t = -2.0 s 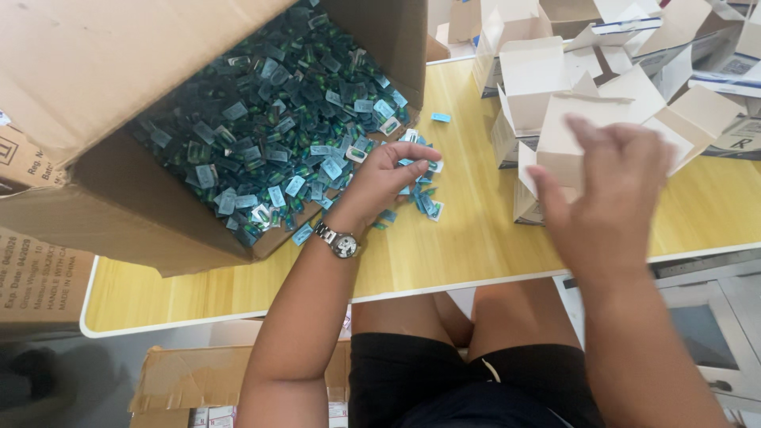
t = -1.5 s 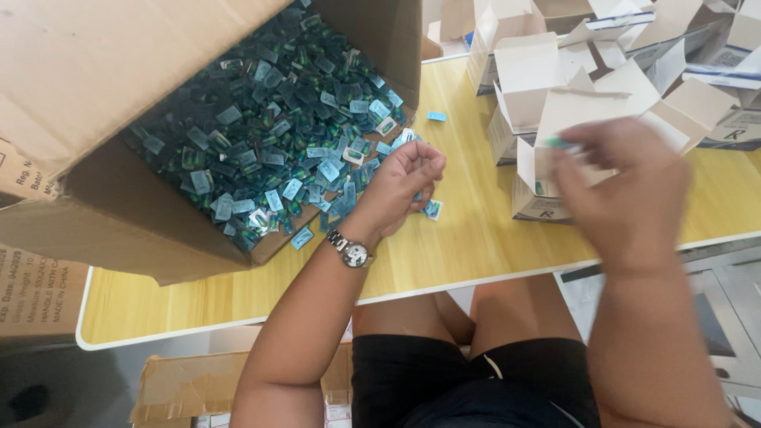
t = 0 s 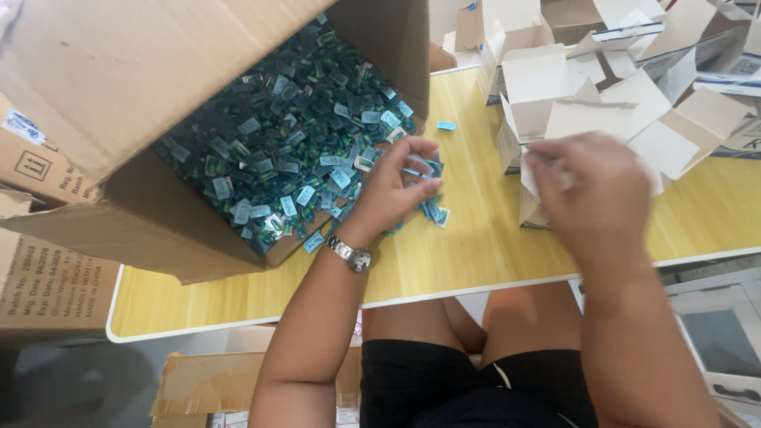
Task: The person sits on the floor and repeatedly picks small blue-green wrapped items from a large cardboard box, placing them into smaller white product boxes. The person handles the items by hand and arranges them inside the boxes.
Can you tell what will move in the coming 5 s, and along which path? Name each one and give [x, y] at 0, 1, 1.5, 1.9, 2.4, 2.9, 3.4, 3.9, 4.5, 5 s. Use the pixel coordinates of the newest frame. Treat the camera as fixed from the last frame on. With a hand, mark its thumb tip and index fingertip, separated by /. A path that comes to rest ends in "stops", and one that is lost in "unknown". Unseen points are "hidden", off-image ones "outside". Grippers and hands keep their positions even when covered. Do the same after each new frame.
blue-green wrapped capsule: [442, 216] [439, 205] [457, 194] hidden hidden hidden hidden hidden hidden hidden
blue-green wrapped capsule: hidden hidden hidden hidden [458, 221] [452, 237] hidden hidden hidden hidden
blue-green wrapped capsule: hidden hidden hidden hidden hidden hidden hidden [435, 206] [575, 174] hidden
left hand: [439, 183]/[438, 147] [422, 167]/[420, 157] [422, 173]/[424, 159] [437, 171]/[439, 162] [438, 182]/[439, 157] [424, 191]/[424, 173] [419, 192]/[416, 180] [413, 171]/[408, 164] [425, 175]/[423, 170] [446, 204]/[444, 178]
right hand: [527, 160]/[534, 155] [433, 208]/[437, 197] [466, 197]/[467, 190] [557, 183]/[581, 160] [528, 184]/[523, 171] [461, 240]/[450, 232] [558, 182]/[577, 168] [436, 211]/[434, 198] [572, 179]/[590, 149] [527, 186]/[528, 177]

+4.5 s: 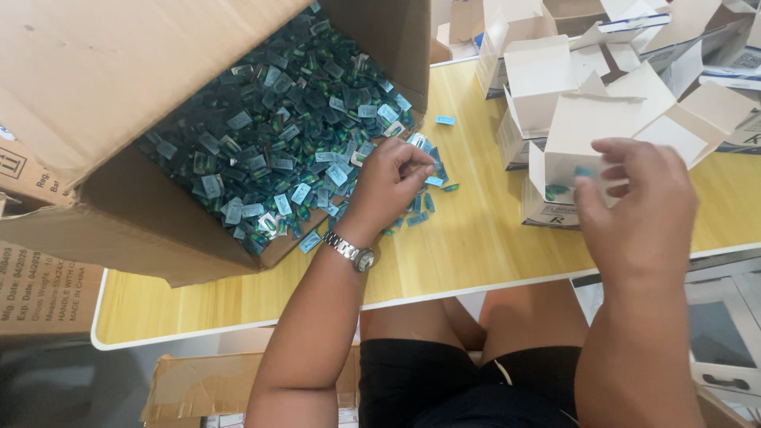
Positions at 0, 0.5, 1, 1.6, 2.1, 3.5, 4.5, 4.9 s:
blue-green wrapped capsule: hidden hidden hidden hidden hidden hidden [446, 186] [463, 211]
left hand: [425, 173]/[424, 169] [448, 204]/[446, 177] [441, 189]/[435, 184] [411, 182]/[409, 161] [403, 178]/[402, 164] [428, 214]/[437, 196] [444, 196]/[434, 186] [461, 222]/[459, 204]
right hand: [581, 178]/[600, 146] [533, 185]/[534, 176] [530, 182]/[535, 174] [602, 170]/[617, 147] [436, 226]/[436, 193] [613, 170]/[642, 146] [560, 194]/[584, 183] [472, 211]/[472, 199]

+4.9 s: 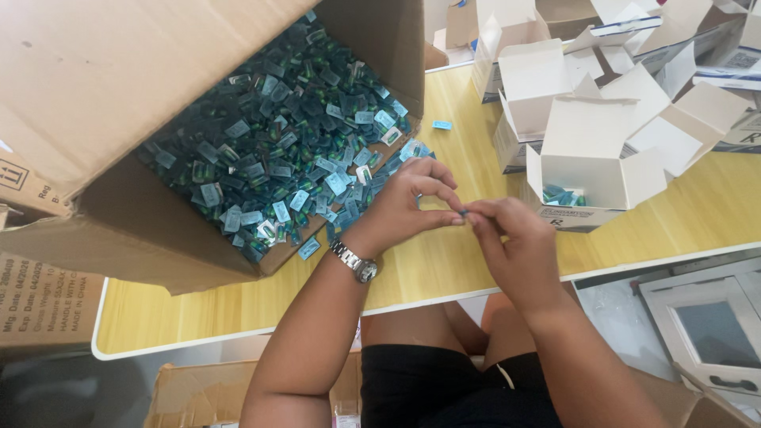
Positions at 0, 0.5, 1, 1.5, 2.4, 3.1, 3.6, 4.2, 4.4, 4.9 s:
open white Rx product box: [578, 180] [578, 180] [480, 181] [461, 142] [472, 129] stops
handful of blue-green wrapped capsules: hidden hidden hidden hidden hidden hidden hidden [340, 83] [380, 77] [428, 91]
left hand: [461, 225]/[459, 207] [437, 200]/[441, 170] [408, 181]/[416, 180] [405, 151]/[402, 139] [479, 109]/[486, 100] [389, 75]/[376, 84] [372, 128]/[364, 106] [333, 56]/[337, 65] [368, 46]/[389, 58] [424, 50]/[444, 62]
right hand: [472, 214]/[471, 202] [546, 215]/[570, 177] [462, 216]/[462, 213] [443, 153]/[450, 152] [513, 94]/[517, 102] [520, 90]/[521, 94] [520, 94]/[520, 101] [516, 89]/[518, 98] [488, 82]/[492, 79] [435, 55]/[430, 40]

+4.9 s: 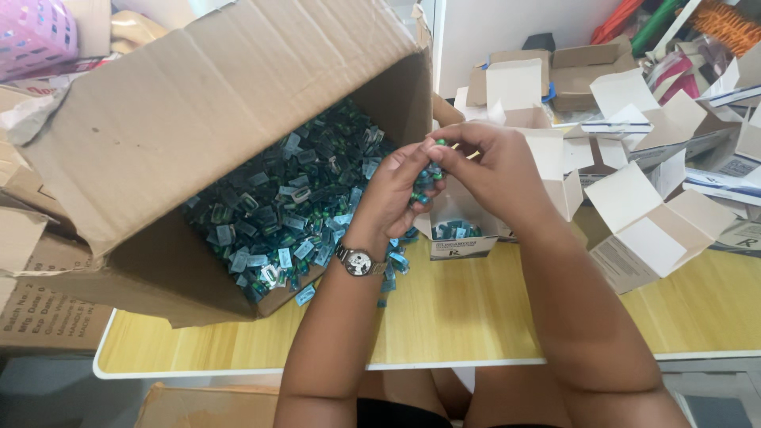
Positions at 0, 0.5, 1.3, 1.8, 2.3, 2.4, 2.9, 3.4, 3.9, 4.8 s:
handful of blue-green wrapped capsules: [427, 176] [408, 173] [425, 194] [425, 197] [421, 194] [423, 196] [427, 200] [433, 202] [429, 202] [437, 197]
blue-green wrapped capsule: hidden hidden hidden [445, 184] [467, 190] hidden hidden hidden hidden hidden
left hand: [426, 141]/[444, 152] [405, 143]/[424, 155] [436, 165]/[441, 179] [435, 163]/[442, 179] [431, 160]/[441, 173] [432, 160]/[443, 173] [439, 164]/[449, 179] [443, 164]/[451, 178] [439, 162]/[446, 173] [443, 165]/[450, 180]
right hand: [434, 151]/[433, 135] [460, 162]/[462, 153] [471, 176]/[477, 170] [458, 194]/[460, 180] [477, 194]/[487, 188] [473, 198]/[484, 187] [466, 202]/[472, 192] [442, 213]/[448, 193] [481, 205]/[482, 194] [443, 206]/[446, 197]

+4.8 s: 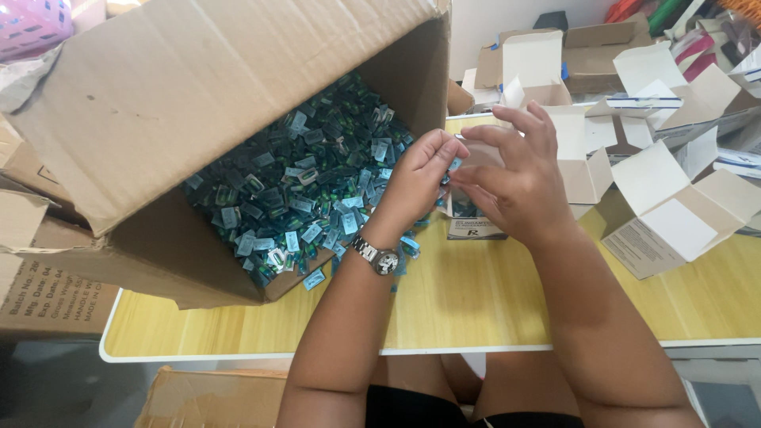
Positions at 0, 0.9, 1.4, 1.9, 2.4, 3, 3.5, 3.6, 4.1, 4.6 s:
handful of blue-green wrapped capsules: [447, 178] [447, 183] [437, 188] [436, 179] [439, 184] [443, 190] [433, 177] [436, 175] [454, 172] [466, 164]
blue-green wrapped capsule: hidden [458, 167] [474, 172] hidden hidden hidden hidden hidden hidden hidden
left hand: [454, 145]/[461, 161] [461, 147]/[460, 147] [446, 134]/[451, 139] [433, 129]/[447, 137] [438, 133]/[453, 144] [436, 130]/[448, 138] [432, 155]/[433, 126] [437, 156]/[435, 127] [460, 147]/[462, 134] [461, 177]/[476, 145]
right hand: [454, 187]/[458, 178] [488, 185]/[499, 169] [484, 186]/[490, 166] [447, 199]/[458, 184] [458, 202]/[484, 172] [445, 199]/[449, 191] [498, 182]/[498, 166] [490, 176]/[491, 160] [479, 179]/[476, 163] [502, 153]/[508, 151]

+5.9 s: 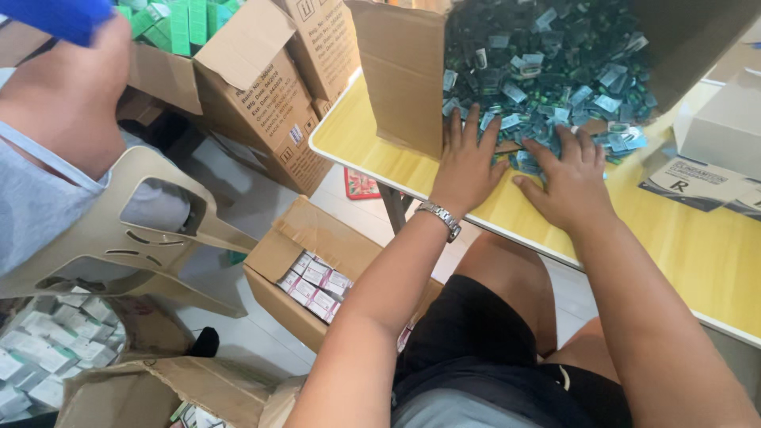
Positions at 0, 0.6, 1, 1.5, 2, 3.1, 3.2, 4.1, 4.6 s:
small handful of blue-green wrapped capsules: hidden hidden hidden [587, 143] outside [658, 86] [664, 83] [663, 102] [666, 100]
left hand: [505, 164]/[495, 116] [486, 164]/[484, 124] [484, 164]/[479, 121] [495, 178]/[485, 132] [545, 177]/[508, 120] [634, 45]/[676, 38] [643, 37]/[690, 29] [636, 61]/[687, 53] [647, 50]/[714, 39]
right hand: [514, 182]/[524, 142] [542, 165]/[549, 157] [567, 146]/[571, 141] [579, 136]/[578, 134] outside outside outside outside [716, 103]/[730, 93]

